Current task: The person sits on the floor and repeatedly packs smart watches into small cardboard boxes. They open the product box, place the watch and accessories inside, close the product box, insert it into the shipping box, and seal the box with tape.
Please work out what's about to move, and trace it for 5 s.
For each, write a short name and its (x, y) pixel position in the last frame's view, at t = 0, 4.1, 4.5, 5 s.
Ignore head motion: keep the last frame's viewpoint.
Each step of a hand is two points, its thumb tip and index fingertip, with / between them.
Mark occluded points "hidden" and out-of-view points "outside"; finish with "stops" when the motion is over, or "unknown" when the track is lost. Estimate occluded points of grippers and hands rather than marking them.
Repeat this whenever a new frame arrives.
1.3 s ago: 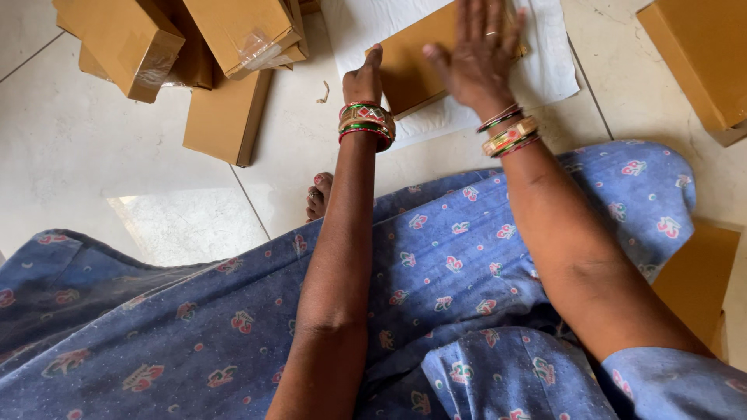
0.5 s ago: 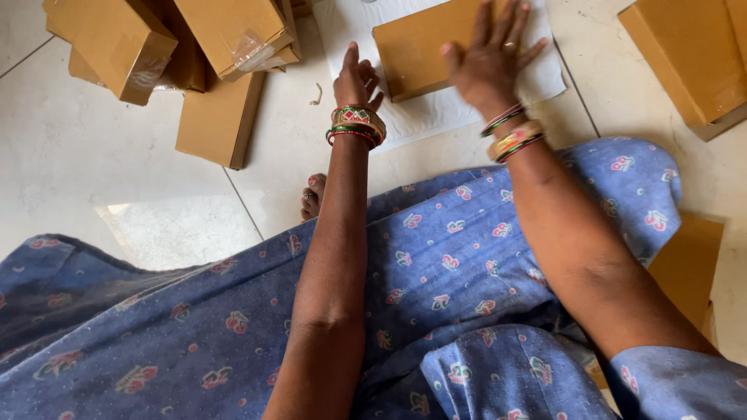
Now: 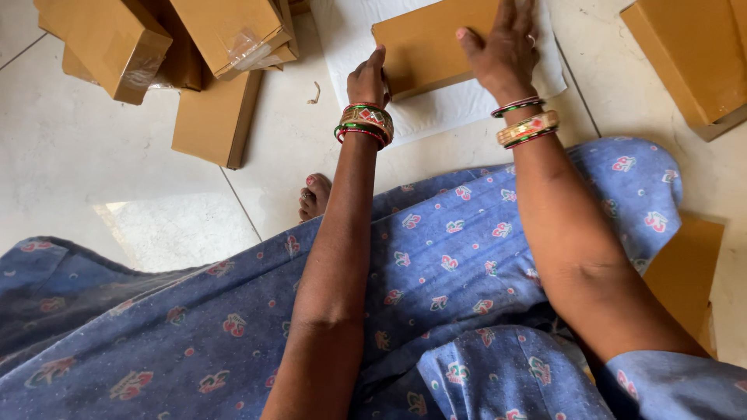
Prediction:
brown cardboard shipping box: (444, 44) (589, 58) stops
left hand: (380, 43)/(385, 67) (425, 76)/(424, 71) (412, 69)/(418, 79) (419, 88)/(422, 78)
right hand: (457, 35)/outside outside (439, 101)/(476, 49) (434, 90)/(466, 13)

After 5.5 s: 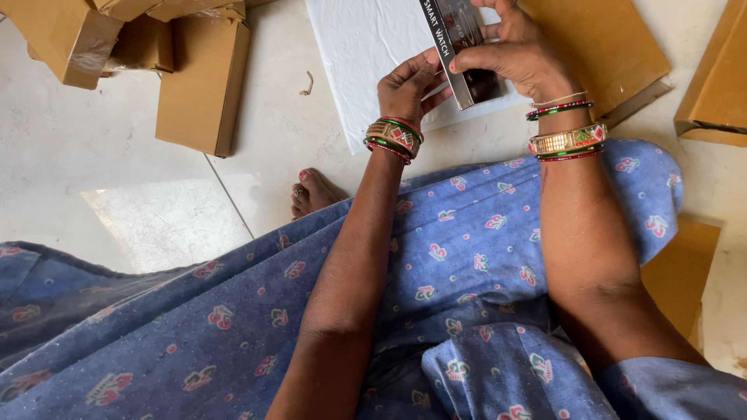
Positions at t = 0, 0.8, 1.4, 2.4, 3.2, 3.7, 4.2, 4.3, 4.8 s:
black smart watch box lid: (469, 47) (469, 55) (470, 57) (468, 52) (516, 50) (542, 50) (581, 48) stops
white watch box tray: (446, 64) (441, 64) (443, 67) (430, 63) (450, 57) (451, 65) (433, 51) (429, 39) (448, 36)
gold smart watch body: hidden hidden hidden hidden (471, 93) (460, 111) (444, 86) (432, 82) (432, 78)
black watch strap: hidden hidden hidden (422, 56) (427, 53) (433, 56) (420, 35) (425, 31) (462, 45)
white instruction leaflet: hidden hidden hidden hidden (469, 41) (464, 52) (446, 34) (443, 37) hidden
left hand: (432, 60)/(439, 54) (433, 64)/(432, 61) (432, 67)/(429, 57) (414, 76)/(418, 68) (433, 90)/(416, 87) (423, 94)/(404, 91) (419, 68)/(394, 47) (419, 56)/(408, 25) (427, 66)/(447, 24)
right hand: (460, 66)/(472, 2) (459, 74)/(470, 7) (462, 76)/(471, 13) (468, 67)/(477, 12) (504, 38)/(508, 26) (530, 23)/(536, 20) (462, 53)/(462, 38) (458, 50)/(454, 38) (502, 35)/(498, 33)

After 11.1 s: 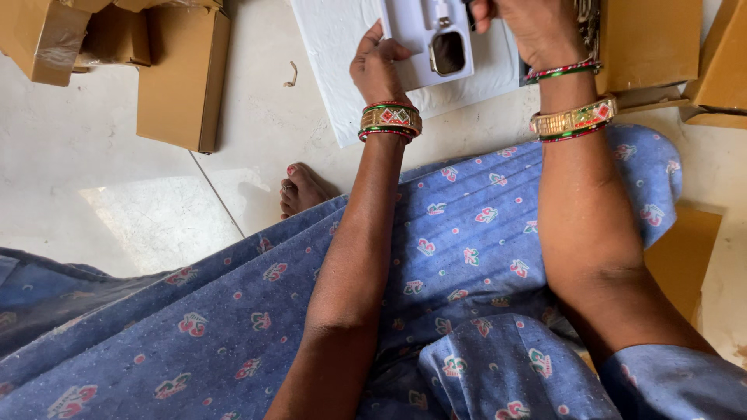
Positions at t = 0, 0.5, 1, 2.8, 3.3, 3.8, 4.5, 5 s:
black smart watch box lid: (578, 33) (578, 33) (578, 33) (578, 33) (578, 33) (551, 44) (512, 27) (449, 46)
white watch box tray: (427, 37) (435, 49) (386, 29) (391, 34) (429, 37) (426, 37) (425, 40) (417, 55)
gold smart watch body: (447, 52) (459, 63) (409, 35) (416, 37) (449, 51) (449, 47) (448, 49) hidden
black watch strap: (472, 14) (417, 25) (354, 21) (368, 25) (404, 25) (396, 26) (396, 28) hidden
white instruction leaflet: hidden hidden hidden hidden (438, 19) (421, 28) (422, 30) hidden
left hand: (393, 47)/(387, 16) (408, 50)/(406, 16) (359, 47)/(340, 17) (367, 53)/(352, 23) (396, 51)/(390, 20) (395, 53)/(386, 21) (397, 54)/(389, 25) (390, 26)/(404, 15)
right hand: outside/(478, 4) (425, 13)/(453, 24) unknown

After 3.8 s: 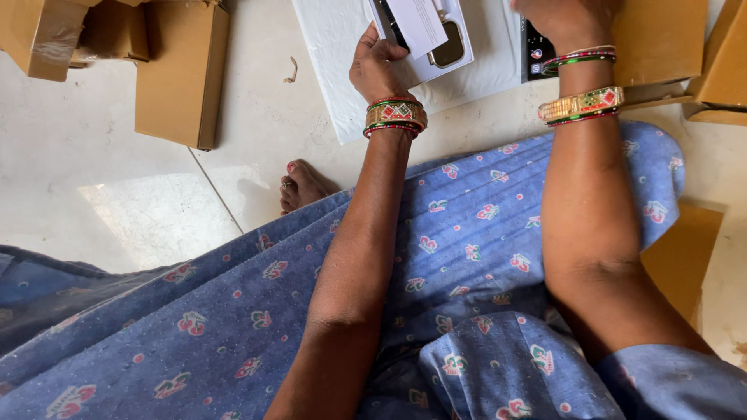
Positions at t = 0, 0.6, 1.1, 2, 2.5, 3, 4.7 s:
brown cardboard shipping box: (656, 42) (656, 42) (656, 42) (656, 42) (656, 42) (695, 50) (551, 27)
black smart watch box lid: (549, 41) (510, 25) (447, 45) (407, 49) (427, 50) (406, 43) hidden
white watch box tray: (423, 35) (422, 37) (414, 53) hidden hidden hidden hidden
left hand: (392, 51)/(382, 18) (393, 51)/(385, 22) (387, 24)/(400, 12) (338, 22)/outside (385, 11)/(393, 25) (344, 4)/(366, 54) (488, 70)/outside
right hand: (517, 7)/(542, 4) outside (422, 40)/(447, 12) (412, 100)/(392, 8) unknown

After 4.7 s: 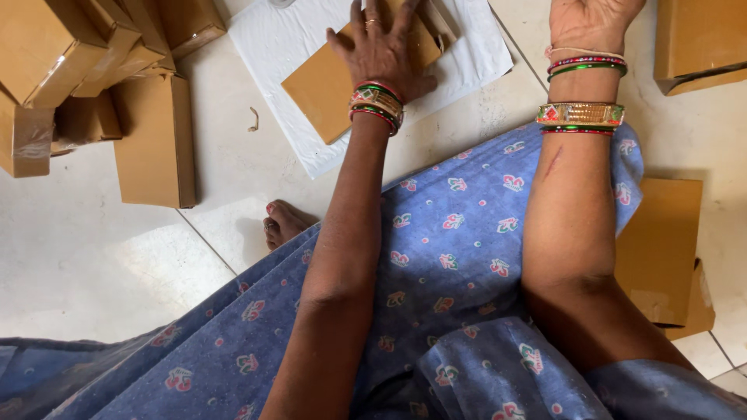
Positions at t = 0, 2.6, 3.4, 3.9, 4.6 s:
brown cardboard shipping box: (360, 72) (366, 152) (302, 137) (320, 130) (300, 152)
black smart watch box lid: hidden (471, 15) (509, 11) (472, 21) (416, 36)
left hand: (429, 82)/outside (443, 56)/(333, 1) (465, 64)/(358, 1) (472, 81)/(393, 1) (446, 58)/(345, 5)
right hand: outside outside outside/(676, 13) unknown

